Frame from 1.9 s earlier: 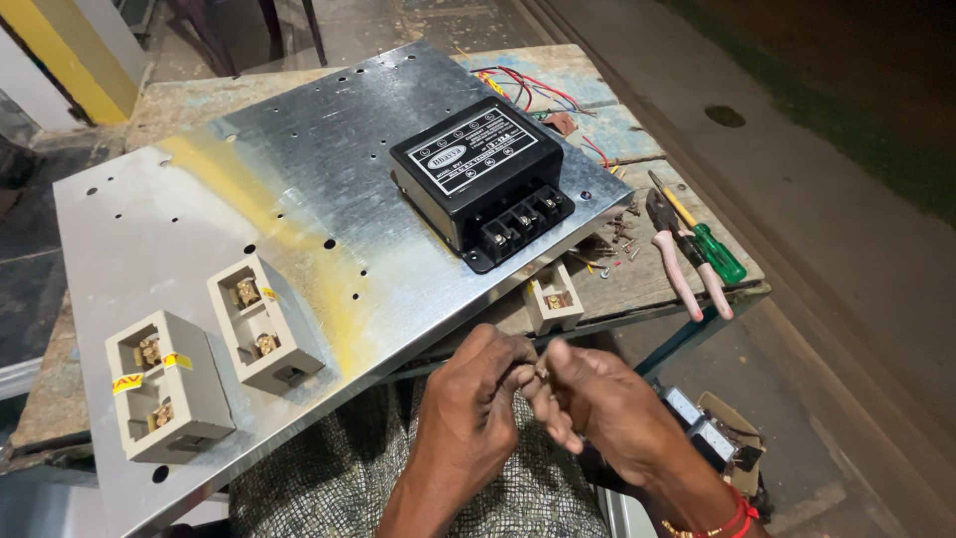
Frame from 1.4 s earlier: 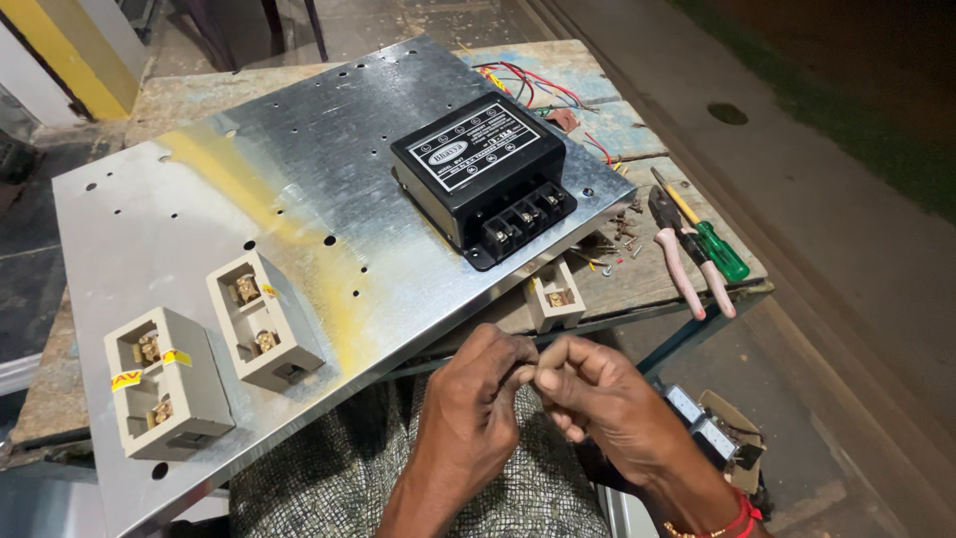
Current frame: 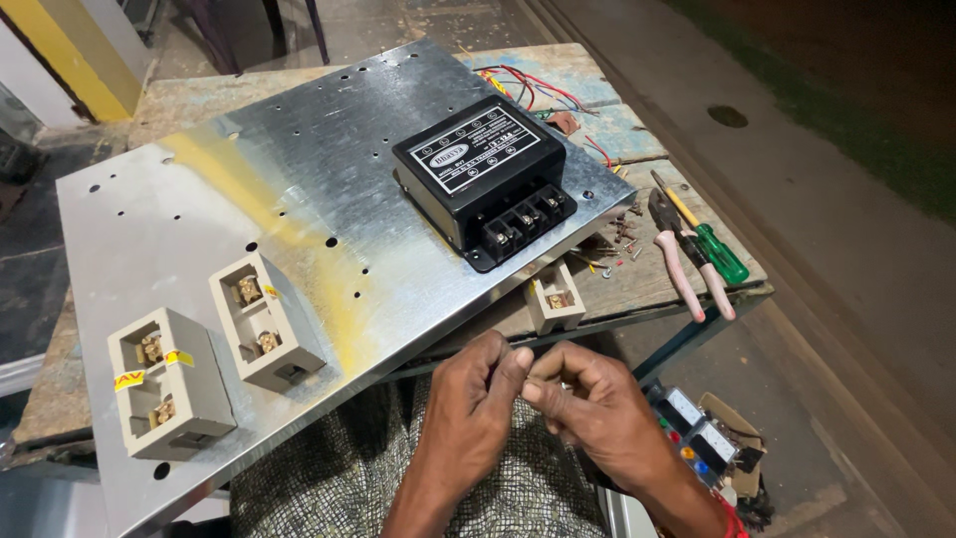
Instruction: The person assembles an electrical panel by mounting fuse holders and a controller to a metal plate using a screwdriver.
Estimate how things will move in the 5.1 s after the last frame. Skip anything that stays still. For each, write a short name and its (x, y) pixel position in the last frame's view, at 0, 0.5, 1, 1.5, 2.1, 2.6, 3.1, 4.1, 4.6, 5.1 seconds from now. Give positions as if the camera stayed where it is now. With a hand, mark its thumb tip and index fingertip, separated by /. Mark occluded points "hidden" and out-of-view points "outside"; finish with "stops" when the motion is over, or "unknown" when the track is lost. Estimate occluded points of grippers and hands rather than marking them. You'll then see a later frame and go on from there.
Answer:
small metal screw with nut: hidden hidden (555, 368) (552, 371) (547, 380) (544, 387) hidden hidden hidden hidden
left hand: (523, 351)/(503, 393) (524, 358)/(516, 384) (479, 349)/(482, 375) (535, 393)/(542, 362) (529, 413)/(536, 381) (513, 409)/(522, 378) (525, 420)/(540, 393) (514, 388)/(524, 362) (519, 372)/(513, 358) (503, 358)/(505, 359)
right hand: (530, 386)/(530, 395) (531, 382)/(528, 394) (562, 352)/(550, 366) (580, 337)/(533, 337) (563, 346)/(517, 348) (560, 344)/(515, 349) (572, 333)/(509, 348) (543, 352)/(514, 353) (537, 356)/(511, 363) (533, 354)/(515, 373)

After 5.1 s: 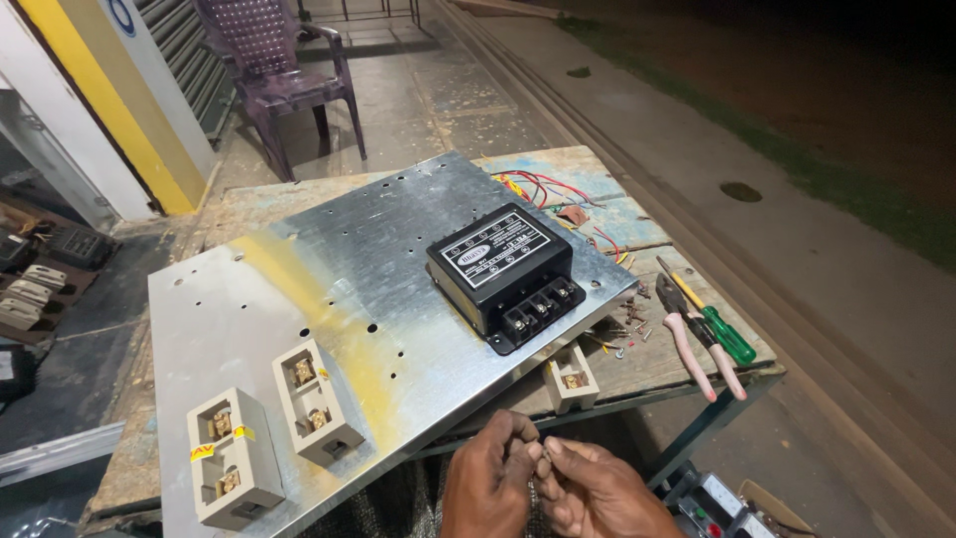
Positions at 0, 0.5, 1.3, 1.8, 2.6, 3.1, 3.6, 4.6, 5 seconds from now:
left hand: (527, 444)/(528, 445) (530, 437)/(530, 432) (528, 433)/(530, 430) (525, 429)/(525, 429) (521, 421)/(522, 424) (517, 421)/(520, 423) (515, 422)/(517, 414) (512, 422)/(513, 451) (518, 398)/(515, 456)
right hand: (556, 439)/(539, 459) (564, 428)/(547, 457) (561, 420)/(543, 448) (550, 430)/(542, 449) (550, 415)/(538, 452) (544, 421)/(534, 450) (546, 417)/(528, 450) (536, 436)/(542, 455) (558, 425)/(560, 446)

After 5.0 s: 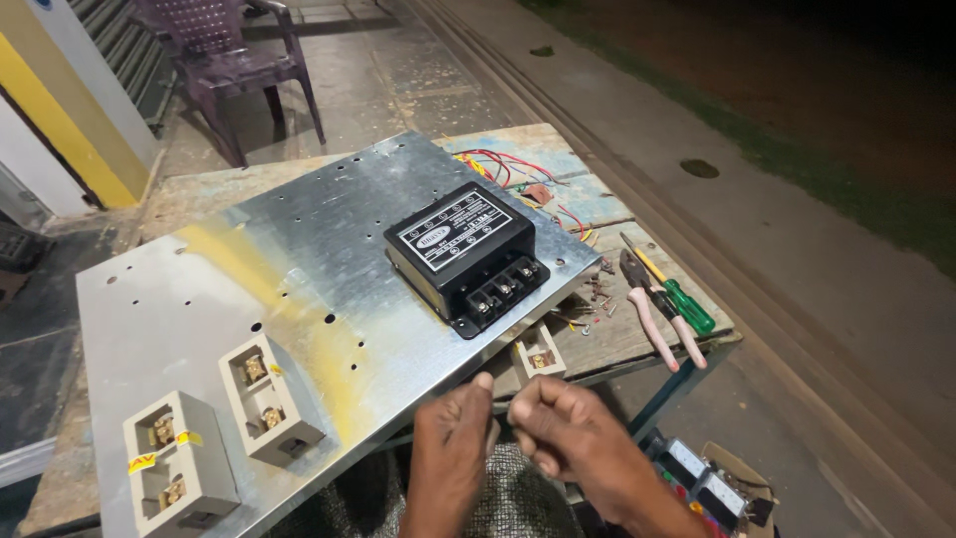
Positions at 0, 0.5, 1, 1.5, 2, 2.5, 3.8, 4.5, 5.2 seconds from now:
beige ceramic fuse holder: (536, 351) (536, 351) (536, 351) (536, 351) (536, 351) (533, 354) (550, 400) (516, 415) (509, 412)
thin metal screw: hidden hidden hidden (602, 305) (581, 330) (559, 356) (627, 358) (536, 402) hidden
left hand: (483, 380)/(481, 438) (522, 386)/(515, 429) (532, 384)/(521, 429) (533, 366)/(534, 404) (536, 372)/(546, 405) (533, 367)/(498, 364) (546, 438)/(543, 411) (524, 444)/(514, 419) (528, 442)/(500, 396)
right hand: (523, 405)/(526, 425) (598, 323)/(602, 325) (608, 326)/(600, 318) (620, 299)/(609, 297) (557, 382)/(549, 380) (570, 347)/(563, 346) (638, 354)/(620, 332) (555, 413)/(548, 387) (535, 417)/(539, 396)

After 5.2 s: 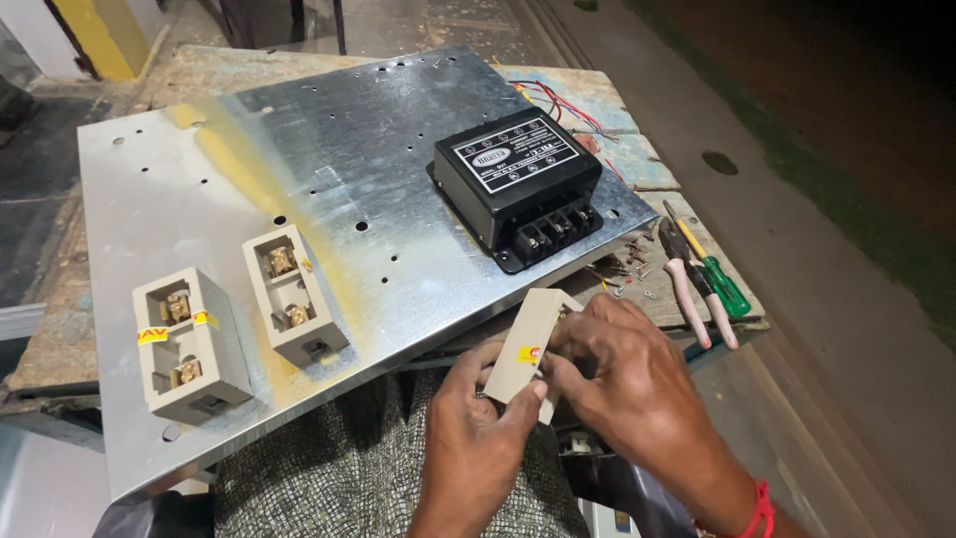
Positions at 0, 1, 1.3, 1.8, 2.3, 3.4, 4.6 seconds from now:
beige ceramic fuse holder: (533, 353) (528, 342) (528, 341) (520, 341) (511, 329) (498, 328) (488, 306)
left hand: (540, 387)/(515, 338) (536, 379)/(519, 336) (534, 381)/(514, 336) (525, 369)/(511, 334) (517, 365)/(501, 327) (496, 361)/(484, 324) (500, 342)/(484, 301)
right hand: (553, 364)/(559, 344) (543, 356)/(547, 334) (543, 345)/(554, 330) (538, 342)/(544, 329) (523, 339)/(533, 324) (540, 308)/(560, 269) (498, 294)/(477, 238)

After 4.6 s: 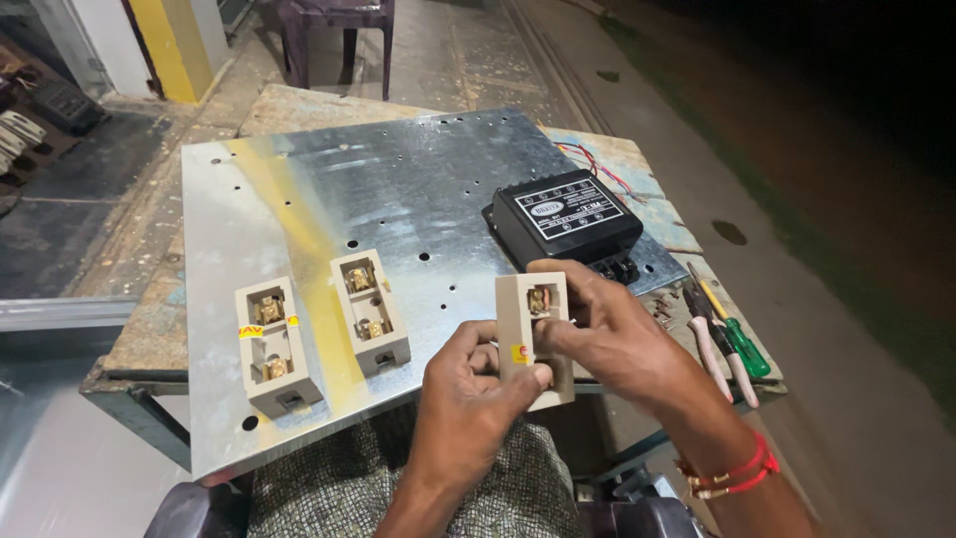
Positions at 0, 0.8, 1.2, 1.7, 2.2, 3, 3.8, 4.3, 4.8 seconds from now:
beige ceramic fuse holder: (535, 339) (499, 275) (498, 269) (496, 284) (520, 311) (518, 325) (522, 327) stops
left hand: (543, 372)/(528, 335) (496, 292)/(495, 294) (499, 286)/(497, 277) (500, 301)/(495, 293) (523, 337)/(511, 302) (524, 364)/(506, 303) (535, 378)/(510, 306) (544, 388)/(513, 307) (539, 389)/(511, 304)
right hand: (543, 329)/(524, 278) (551, 357)/(546, 333) (504, 414)/(492, 362) (500, 425)/(491, 383) (605, 318)/(602, 308) (572, 340)/(543, 312) (529, 351)/(526, 321) stops

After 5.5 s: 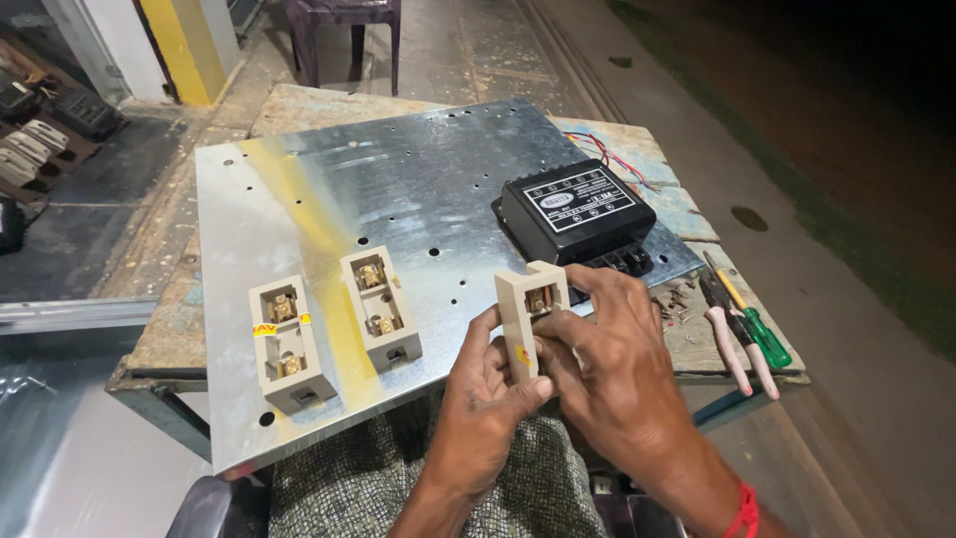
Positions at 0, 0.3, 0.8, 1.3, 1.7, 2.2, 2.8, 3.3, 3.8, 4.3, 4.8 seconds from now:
beige ceramic fuse holder: (533, 326) (532, 325) (535, 328) (530, 332) (534, 334) (535, 339) (544, 329) (557, 336) (556, 334) (554, 339) (562, 334)
left hand: (552, 389)/(522, 303) (553, 386)/(521, 303) (552, 389)/(518, 308) (546, 395)/(516, 311) (548, 391)/(514, 309) (541, 389)/(513, 307) (546, 382)/(520, 306) (563, 386)/(540, 303) (559, 382)/(528, 306) (561, 388)/(544, 308) (574, 377)/(550, 309)
right hand: (544, 349)/(542, 321) (543, 348)/(547, 322) (542, 347)/(543, 323) (541, 351)/(543, 327) (540, 344)/(560, 286) (529, 346)/(523, 308) (549, 341)/(547, 297) (557, 345)/(550, 298) (556, 342)/(550, 305) (558, 343)/(554, 303) (569, 346)/(562, 295)

